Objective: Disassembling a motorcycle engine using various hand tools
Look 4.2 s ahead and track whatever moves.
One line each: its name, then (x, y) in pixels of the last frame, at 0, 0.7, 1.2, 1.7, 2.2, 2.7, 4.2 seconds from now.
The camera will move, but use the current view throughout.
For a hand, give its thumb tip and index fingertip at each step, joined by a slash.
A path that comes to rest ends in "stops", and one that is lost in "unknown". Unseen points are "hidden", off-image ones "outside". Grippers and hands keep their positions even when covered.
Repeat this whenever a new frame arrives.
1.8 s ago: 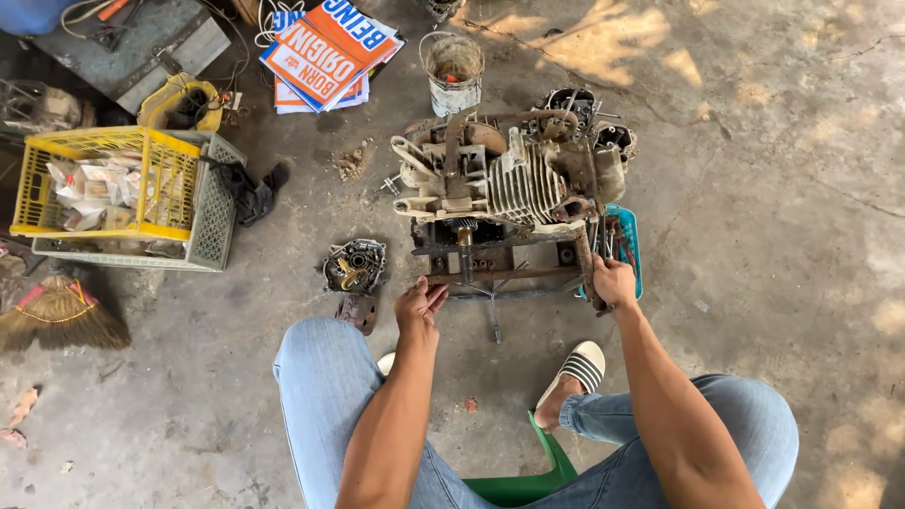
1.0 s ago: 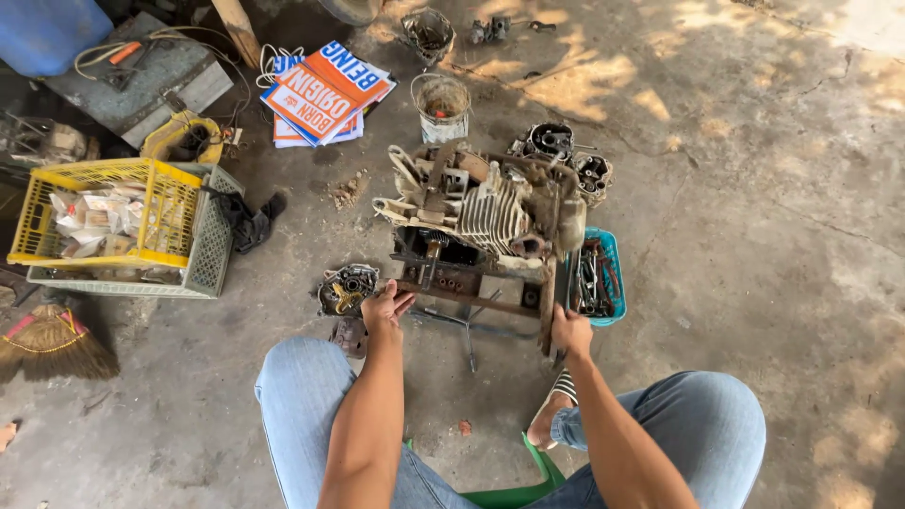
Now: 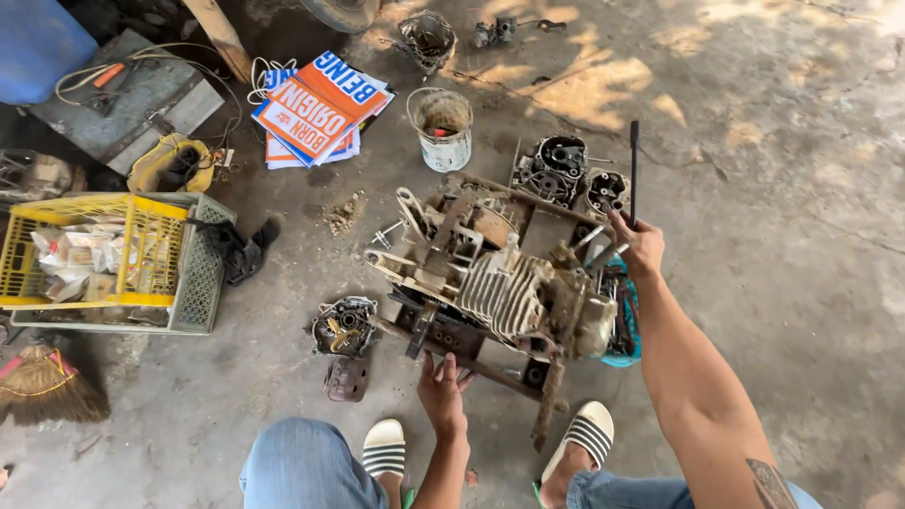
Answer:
engine on rusty metal frame: (495, 287) (485, 261) (490, 250) (496, 260) (498, 256) (486, 258) (484, 256)
long T-handle socket wrench: (633, 191) (614, 221) (618, 253) (631, 296) (626, 314) (625, 313) (626, 305)
left hand: (450, 359)/(432, 348) (410, 300)/(394, 292) (408, 278)/(395, 268) (410, 273)/(401, 259) (357, 296)/(345, 291) (424, 377)/(437, 382) (438, 312)/(435, 295)
right hand: (613, 216)/(617, 220) (606, 248)/(613, 254) (612, 275)/(623, 280) (617, 321)/(629, 329) (612, 335)/(625, 344) (611, 330)/(618, 342) (629, 344)/(625, 335)

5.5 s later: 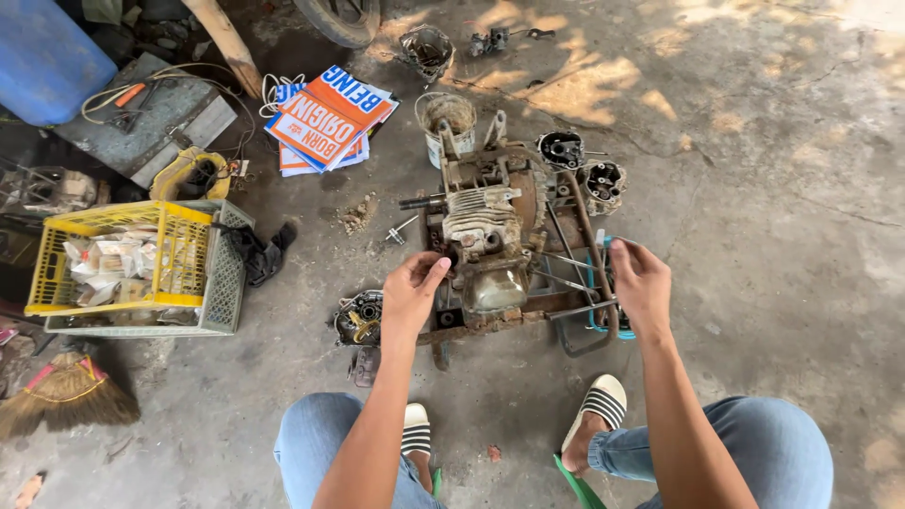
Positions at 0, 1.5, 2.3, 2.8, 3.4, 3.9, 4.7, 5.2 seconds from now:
engine on rusty metal frame: (498, 230) (515, 242) (494, 234) stops
long T-handle socket wrench: (573, 264) (573, 264) (573, 264) (573, 264) (573, 264) (559, 247) (623, 261) (600, 385)
left hand: (446, 259)/(444, 262) (511, 273)/(493, 241) (463, 278)/(445, 243) (410, 331)/(382, 298) (420, 320)/(400, 290) (418, 335)/(402, 308) (493, 308)/(467, 279) (548, 320)/(565, 321)
right hand: (614, 247)/(613, 243) (580, 274)/(579, 243) (540, 276)/(555, 244) (579, 254)/(574, 242) (677, 257)/(683, 246) (575, 281)/(582, 274) (650, 313)/(646, 311) (657, 490)/(629, 447)

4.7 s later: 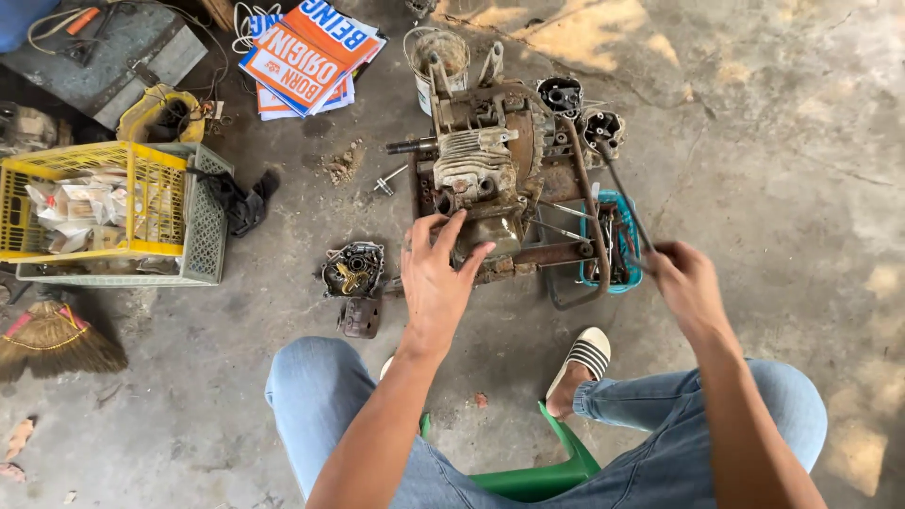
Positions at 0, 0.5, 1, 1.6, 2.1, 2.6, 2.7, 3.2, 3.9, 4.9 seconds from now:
long T-handle socket wrench: (626, 202) (602, 317) (587, 328) (584, 317) (584, 203) (554, 208) stops
left hand: (494, 245)/(468, 214) (550, 257)/(566, 261) (545, 245)/(557, 253) (545, 247)/(555, 265) (497, 255)/(486, 229) (500, 258)/(487, 229) (502, 257)/(490, 230) (478, 255)/(470, 217) (440, 295)/(420, 273) (402, 264)/(385, 255)
right hand: (650, 257)/(645, 256) (650, 419)/(624, 380) (642, 409)/(617, 376) (647, 416)/(617, 386) (596, 258)/(599, 243) (546, 245)/(552, 236) (546, 244)/(554, 237) (519, 336)/(530, 348) (462, 327)/(470, 341) (510, 372)/(510, 383)

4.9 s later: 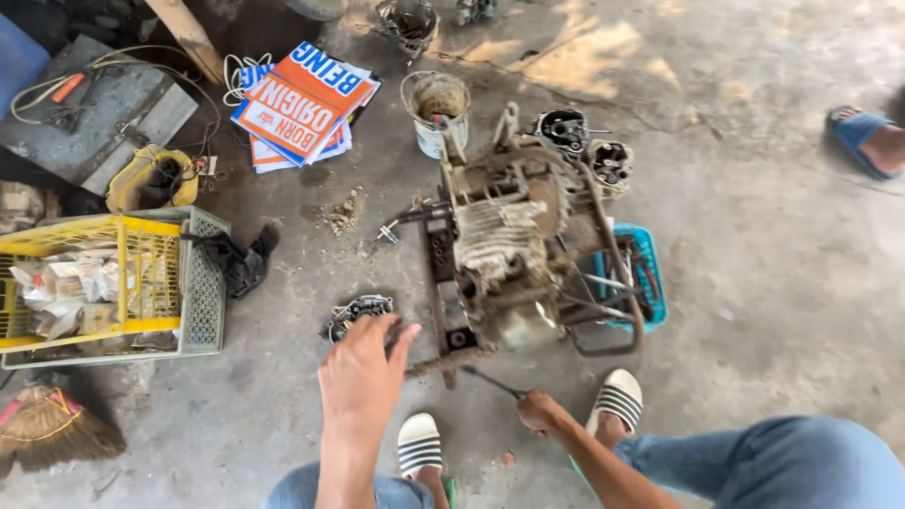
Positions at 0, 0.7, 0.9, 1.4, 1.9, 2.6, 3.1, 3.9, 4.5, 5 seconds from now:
long T-handle socket wrench: (567, 254) (567, 254) (567, 254) (567, 254) (580, 225) (587, 269) stops
Y-shaped three-way socket wrench: (520, 396) (622, 453) (531, 446) (512, 389) (506, 380) (549, 388) (499, 337) (622, 387) (687, 376) (645, 375)
left hand: (413, 332)/(392, 322) (534, 505)/(496, 414) (541, 458)/(538, 447) (523, 396)/(520, 395) (523, 390)/(520, 387) (558, 389)/(562, 398) (499, 323)/(521, 316) (569, 395)/(574, 349) (503, 310)/(431, 278) (501, 318)/(430, 282)
right hand: (527, 407)/(528, 419) (627, 457)/(625, 498) (597, 451)/(588, 482) (560, 268)/(571, 269) (587, 270)/(596, 272) (568, 451)/(551, 421) (553, 371)/(539, 380) (637, 353)/(581, 350) (673, 339)/(636, 323) (622, 354)/(602, 340)

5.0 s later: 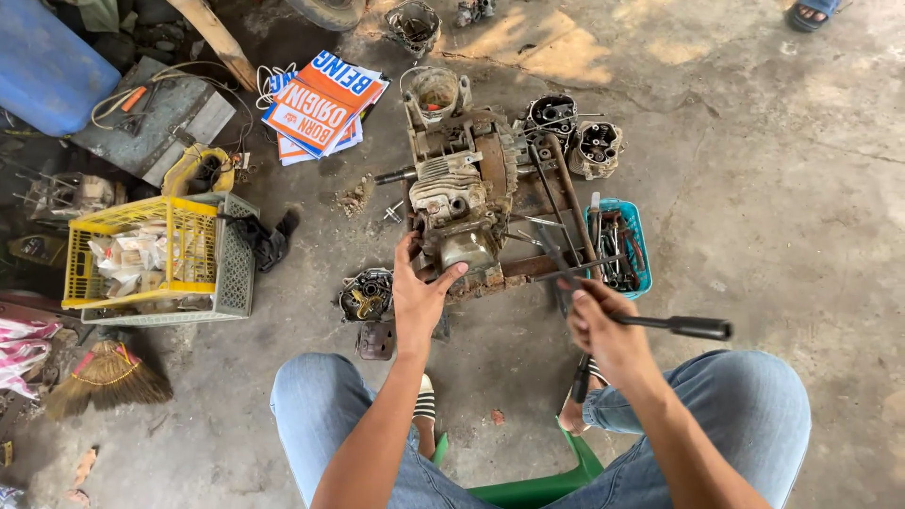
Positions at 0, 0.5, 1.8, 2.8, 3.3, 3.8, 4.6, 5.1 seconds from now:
Y-shaped three-way socket wrench: (597, 311) (548, 330) (536, 326) (544, 338) (534, 334) (514, 333) (523, 332) (505, 340)
left hand: (468, 257)/(415, 231) (469, 259)/(415, 233) (479, 248)/(427, 223) (636, 369)/(612, 356) (596, 331)/(561, 366) (509, 328)/(506, 378) (484, 396)/(488, 362) (472, 394)/(486, 399)
right hand: (576, 292)/(561, 282) (530, 313)/(517, 304) (518, 299)/(502, 291) (526, 334)/(513, 339) (526, 326)/(517, 356) (510, 331)/(514, 348) (557, 342)/(564, 348) (532, 417)/(549, 428)

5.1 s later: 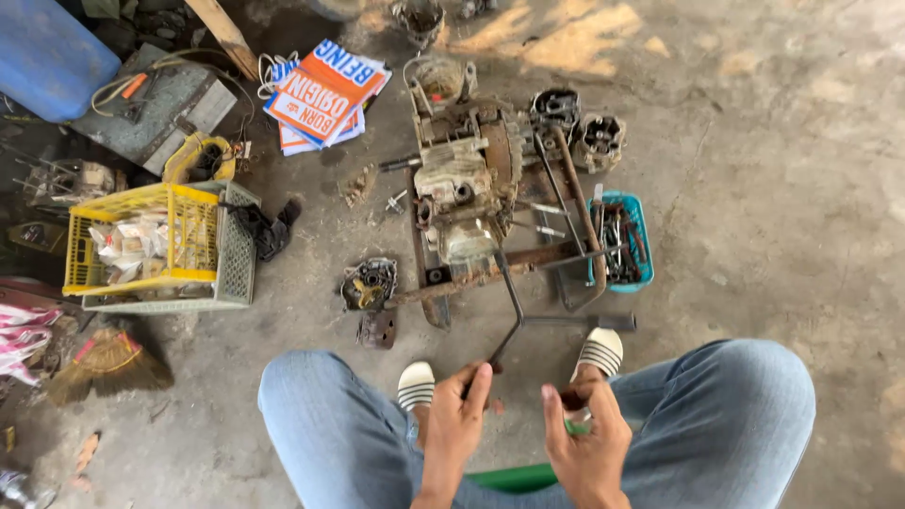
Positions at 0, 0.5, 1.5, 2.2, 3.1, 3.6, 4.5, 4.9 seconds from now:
Y-shaped three-way socket wrench: (522, 320) (522, 324) (426, 334) (506, 360) (536, 334) (536, 319) (622, 325) (531, 344)
left hand: (489, 370)/(502, 376) (470, 342)/(489, 354) (393, 293)/(403, 300) (508, 323)/(516, 328) (516, 272)/(527, 277) (518, 267)/(529, 273) (521, 291)/(530, 303) (533, 322)/(549, 329)
right hand: (549, 392)/(566, 403) (522, 327)/(530, 295) (502, 249)/(516, 250) (532, 365)/(529, 356) (542, 353)/(535, 305) (526, 315)/(532, 295) (613, 306)/(602, 277) (534, 361)/(526, 331)

